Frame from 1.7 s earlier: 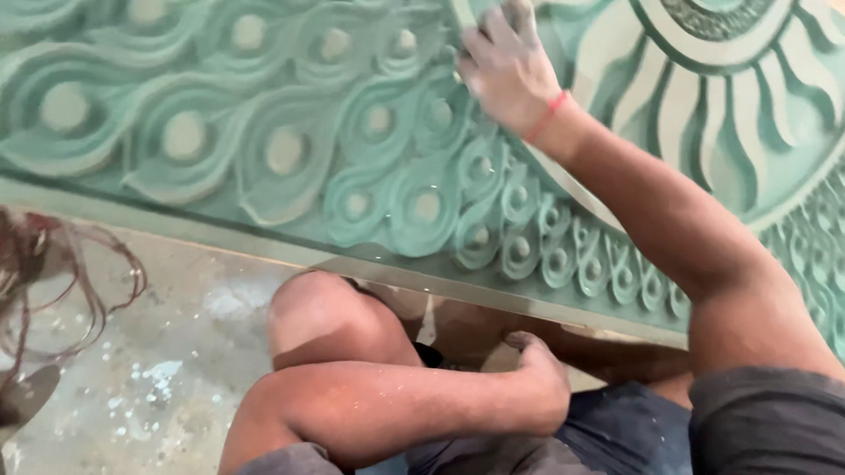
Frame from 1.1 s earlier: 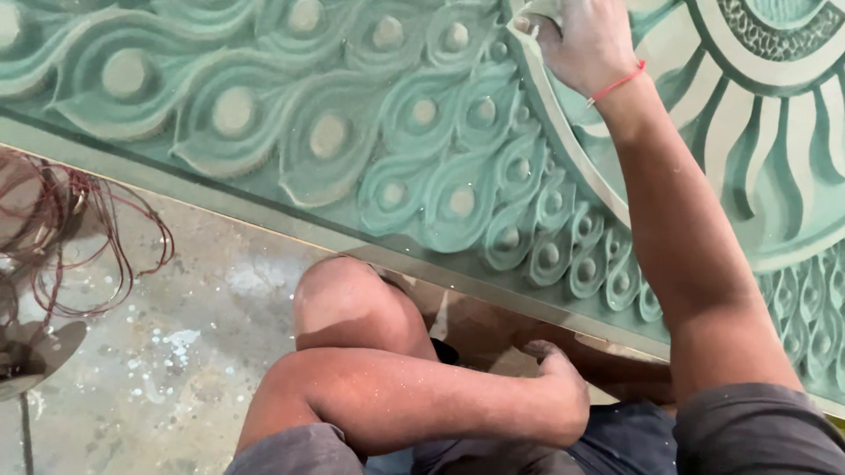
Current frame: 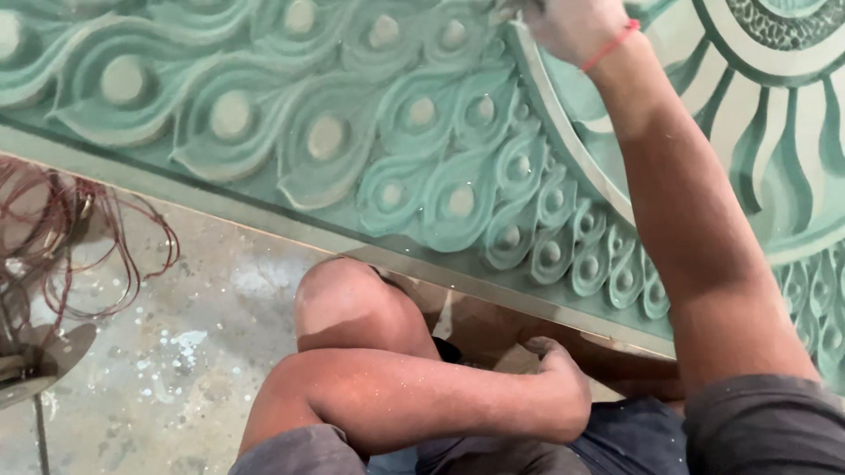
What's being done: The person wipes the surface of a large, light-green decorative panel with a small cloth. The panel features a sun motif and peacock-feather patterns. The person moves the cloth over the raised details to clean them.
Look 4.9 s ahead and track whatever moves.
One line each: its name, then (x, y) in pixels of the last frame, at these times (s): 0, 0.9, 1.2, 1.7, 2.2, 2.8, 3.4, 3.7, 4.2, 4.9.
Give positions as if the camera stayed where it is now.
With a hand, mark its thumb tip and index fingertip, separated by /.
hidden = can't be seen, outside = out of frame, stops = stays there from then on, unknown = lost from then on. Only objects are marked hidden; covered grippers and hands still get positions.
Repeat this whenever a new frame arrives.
small pale yellow cloth: hidden (495, 14) (484, 41) (489, 36) (474, 66) (636, 173) (610, 199) (534, 47) (472, 56) (476, 40)
left hand: (545, 422)/(551, 400) (539, 416)/(543, 399) (537, 413)/(544, 394) (540, 414)/(548, 389) (535, 405)/(540, 384) (619, 283)/(580, 266) (588, 228)/(549, 227) (581, 299)/(555, 289) (601, 341)/(581, 334) (601, 349)/(590, 345)

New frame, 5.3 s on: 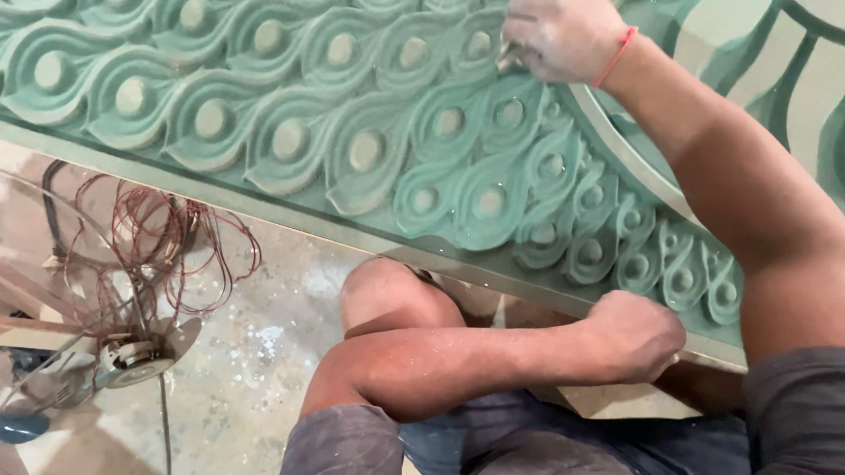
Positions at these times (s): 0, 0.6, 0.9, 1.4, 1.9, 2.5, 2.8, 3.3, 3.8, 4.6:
small pale yellow cloth: (508, 57) (542, 9) (516, 80) (512, 76) (532, 64) (540, 64) (528, 69) (521, 36) (510, 51) (503, 55)
left hand: (665, 360)/(651, 351) (660, 369)/(646, 358) (659, 373)/(655, 366) (661, 388)/(653, 378) (658, 386)/(652, 375) (650, 389)/(640, 380) (645, 394)/(639, 383) (645, 385)/(647, 377) (646, 383)/(648, 374) (646, 387)/(649, 383)
right hand: (534, 44)/(531, 36) (573, 19)/(556, 18) (531, 86)/(517, 85) (533, 82)/(524, 80) (527, 74)/(533, 73) (557, 72)/(539, 68) (540, 80)/(522, 80) (543, 43)/(516, 38) (523, 41)/(516, 45) (520, 77)/(501, 67)

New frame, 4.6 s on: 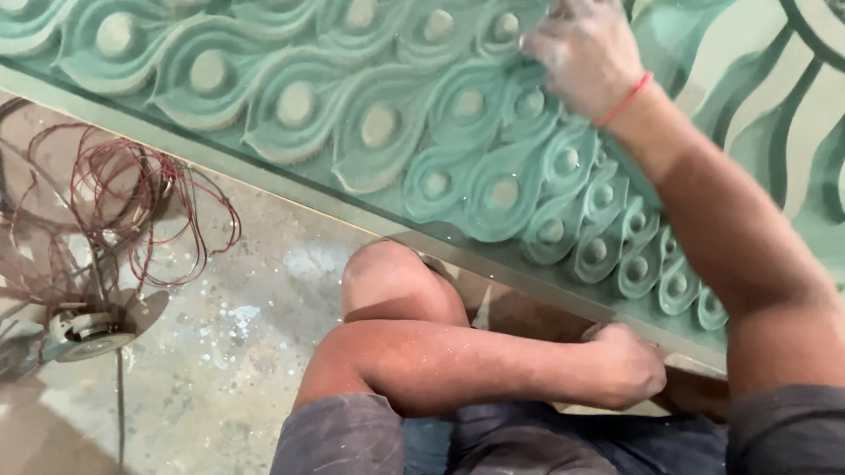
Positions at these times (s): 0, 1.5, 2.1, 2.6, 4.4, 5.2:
small pale yellow cloth: (527, 42) (465, 44) (479, 43) (530, 1) outside outside
left hand: (625, 386)/(627, 382) (605, 386)/(614, 380) stops
right hand: (541, 67)/(524, 54) (490, 59)/(475, 52) (498, 54)/(492, 55) outside outside outside

